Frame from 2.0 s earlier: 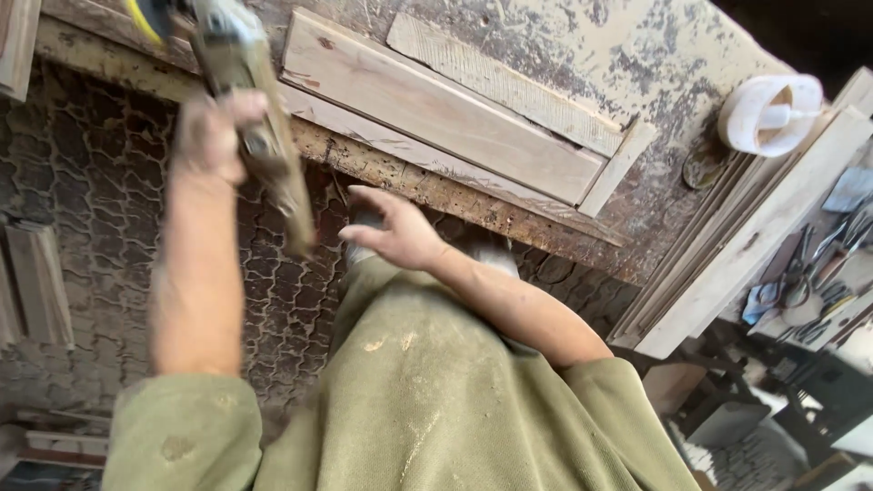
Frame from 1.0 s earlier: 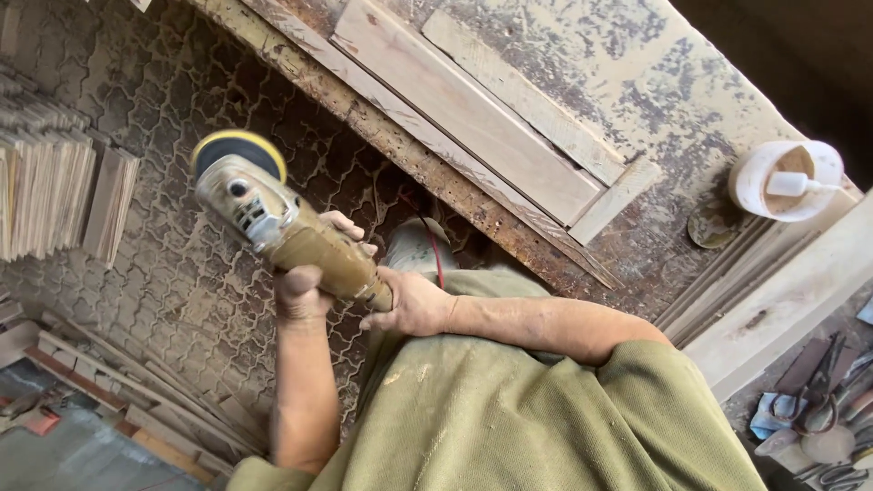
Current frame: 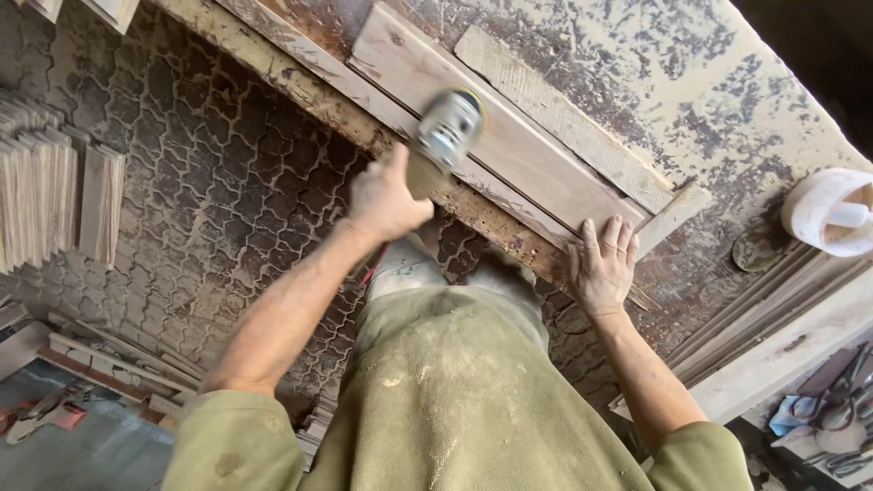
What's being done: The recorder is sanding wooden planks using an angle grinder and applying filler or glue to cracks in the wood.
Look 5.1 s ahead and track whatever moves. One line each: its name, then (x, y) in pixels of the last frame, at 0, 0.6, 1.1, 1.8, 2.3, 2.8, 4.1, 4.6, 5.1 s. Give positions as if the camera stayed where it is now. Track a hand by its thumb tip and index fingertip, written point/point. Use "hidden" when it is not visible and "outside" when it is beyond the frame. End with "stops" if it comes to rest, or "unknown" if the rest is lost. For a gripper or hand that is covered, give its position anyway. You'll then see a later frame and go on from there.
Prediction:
angle grinder with yellow sanding pad: (434, 157) (386, 135) (450, 160) (532, 239) (414, 142) (581, 253) (560, 265) (336, 128) (551, 267)
left hand: (415, 196)/(401, 154) (386, 168)/(350, 113) (445, 201)/(423, 139) (500, 275)/(497, 226) (423, 184)/(383, 124) (551, 283)/(552, 233) (527, 293)/(530, 240) (357, 170)/(299, 110) (513, 290)/(515, 246)
right hand: (568, 247)/(590, 218) (576, 244)/(593, 223) (595, 247)/(606, 234) (627, 281)/(658, 270) (590, 261)/(666, 252) (594, 262)/(663, 252) (616, 236)/(705, 226) (620, 240)/(718, 228) (617, 229)/(722, 218)

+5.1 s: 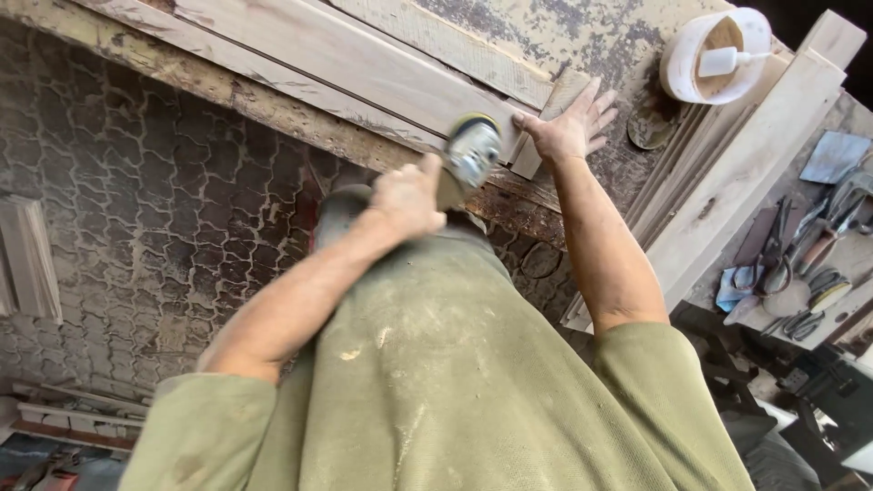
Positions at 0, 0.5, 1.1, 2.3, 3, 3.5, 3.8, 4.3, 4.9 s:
angle grinder with yellow sanding pad: (454, 177) (240, 117) (438, 177) (388, 189) (337, 120) (333, 151) (132, 249) (221, 313) (227, 283)
pale wooden plank: (355, 68) (355, 68) (355, 68) (355, 68) (355, 68) (355, 68) (398, 123) (347, 124) outside
left hand: (424, 212)/(413, 167) (259, 157)/(190, 105) (412, 220)/(398, 173) (370, 230)/(348, 185) (338, 171)/(291, 108) (341, 200)/(298, 156) (175, 266)/(136, 253) (227, 302)/(232, 303) (239, 284)/(244, 281)
right hand: (510, 122)/(605, 81) (516, 127)/(605, 84) (511, 124)/(604, 79) (507, 128)/(597, 75) (549, 112)/(595, 79) (474, 110)/(495, 74) (304, 124)/(295, 59) (345, 124)/(357, 110) outside

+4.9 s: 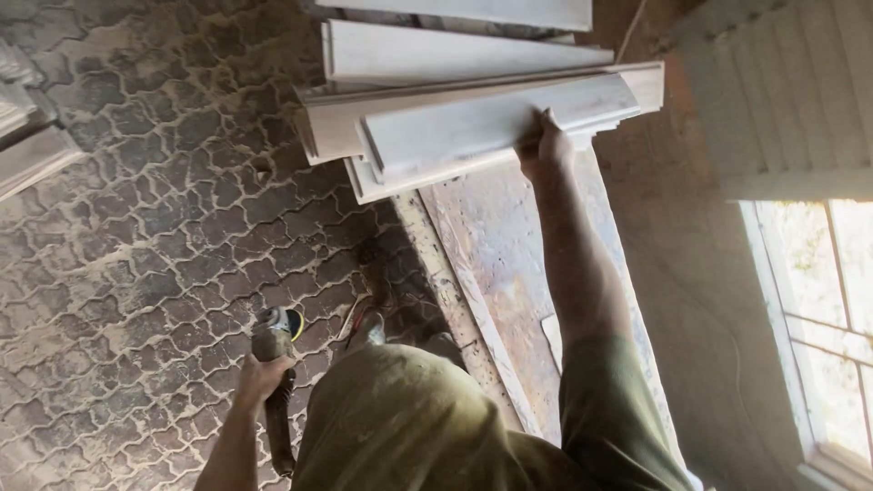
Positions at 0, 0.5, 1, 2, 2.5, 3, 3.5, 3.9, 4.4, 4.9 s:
angle grinder with yellow sanding pad: (271, 352) (279, 338) (292, 330) (333, 380) (293, 411) (281, 417) (339, 338) (421, 240) (465, 215) (478, 230)
pale wooden plank: (498, 125) outside hidden hidden hidden hidden hidden hidden hidden hidden
pale wooden plank with dark knot: outside outside outside (613, 429) (520, 307) (537, 297) (524, 287) (534, 281) (525, 298) (525, 298)
left hand: (291, 363)/(283, 359) (291, 356)/(291, 349) (306, 343)/(281, 337) (342, 399)/(325, 399) (312, 425)/(292, 420) (302, 428)/(276, 426) (355, 365)/(319, 342) (427, 272)/(410, 240) (454, 243)/(448, 205) (465, 262)/(469, 228)
right hand: (550, 110)/(536, 110) (440, 265)/(436, 256) outside (611, 479)/(596, 451) (544, 327)/(539, 321) (527, 325)/(547, 312) (513, 324)/(539, 304) (451, 237)/(455, 206) (475, 324)/(501, 296) (520, 376)/(551, 366)

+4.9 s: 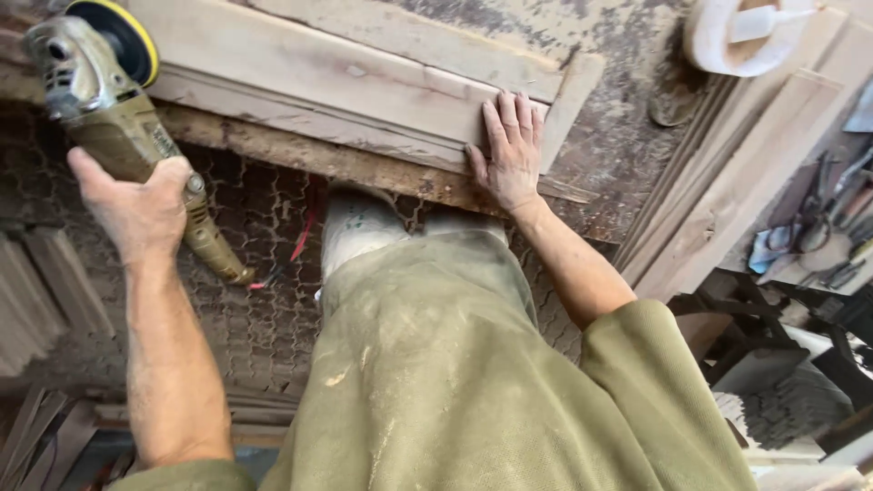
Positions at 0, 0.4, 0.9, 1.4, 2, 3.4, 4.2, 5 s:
angle grinder with yellow sanding pad: (120, 125) (116, 129) (313, 137) (478, 161) (164, 130) (160, 125) (274, 156) (441, 194)
left hand: (169, 180)/(109, 140) (162, 166)/(108, 139) (332, 183)/(281, 139) (465, 208)/(440, 161) (212, 183)/(136, 138) (212, 167)/(132, 135) (285, 210)/(230, 164) (420, 239)/(398, 195)
right hand: (469, 149)/(492, 101) (476, 155)/(491, 108) (513, 153)/(520, 126) (560, 152)/(574, 133) (507, 112)/(599, 72) (497, 102)/(596, 27) (498, 101)/(589, 21) (484, 96)/(575, 3)

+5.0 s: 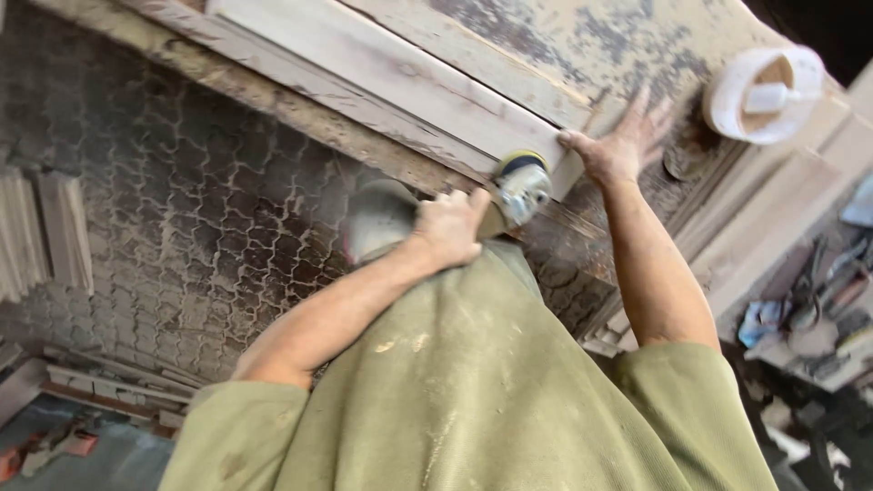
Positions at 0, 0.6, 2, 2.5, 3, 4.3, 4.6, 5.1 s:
angle grinder with yellow sanding pad: (502, 209) (232, 90) (486, 178) (279, 87) (223, 255) (258, 255) (234, 261) (303, 223)
pale wooden plank with dark knot: (389, 79) (389, 79) (389, 79) (389, 79) (425, 74) hidden hidden hidden
pinkish-brown wooden plank: (757, 235) (757, 235) (757, 235) (757, 235) (757, 235) (757, 235) (757, 235) (780, 296)
left hand: (471, 243)/(465, 199) (260, 144)/(199, 93) (461, 216)/(444, 159) (309, 134)/(268, 103) (240, 253)/(219, 257) (266, 249)/(279, 254) (250, 260)/(251, 265) (314, 231)/(310, 237)
right hand: (557, 139)/(654, 85) (564, 143)/(655, 93) (598, 142)/(636, 118) (508, 131)/(527, 95) (331, 36)/outside (278, 153)/(285, 126) (590, 253)/(636, 242) (744, 304)/(776, 285)

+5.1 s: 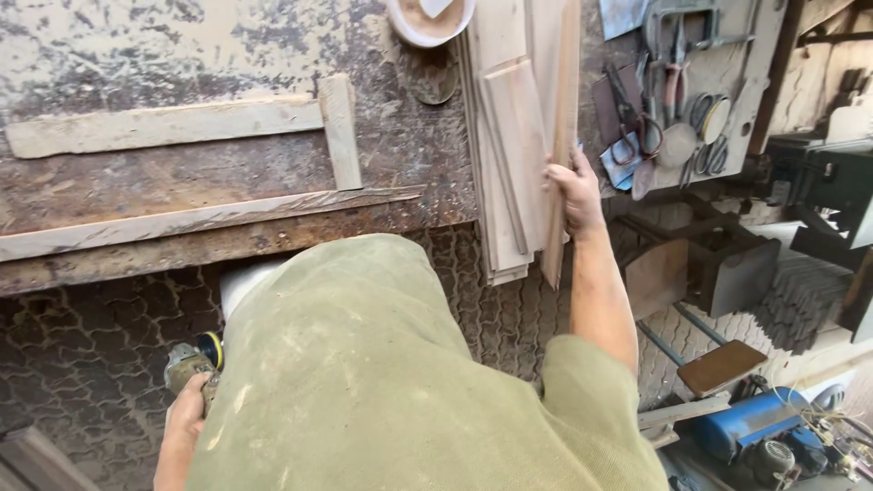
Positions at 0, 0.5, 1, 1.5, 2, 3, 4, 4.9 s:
angle grinder with yellow sanding pad: (194, 375) (210, 394) (270, 427) (172, 476) outside outside hidden hidden
pinkish-brown wooden plank: (562, 143) (298, 124) (92, 202) (141, 194) (214, 175) (214, 175) (201, 153) (137, 173)
small white glue bottle: (436, 5) (436, 5) (436, 5) (436, 5) (436, 5) (436, 5) (436, 5) outside
left hand: (206, 374)/(213, 380) (212, 395)/(224, 395) (276, 423)/(293, 418) (184, 473)/(188, 474) outside outside (106, 213)/(61, 215) (244, 267)/(237, 266)
right hand: (542, 171)/(563, 134) (322, 176)/(300, 138) (62, 268)/(32, 244) (114, 275)/(63, 267) outside (324, 276)/(335, 245) (299, 115)/(303, 91) outside

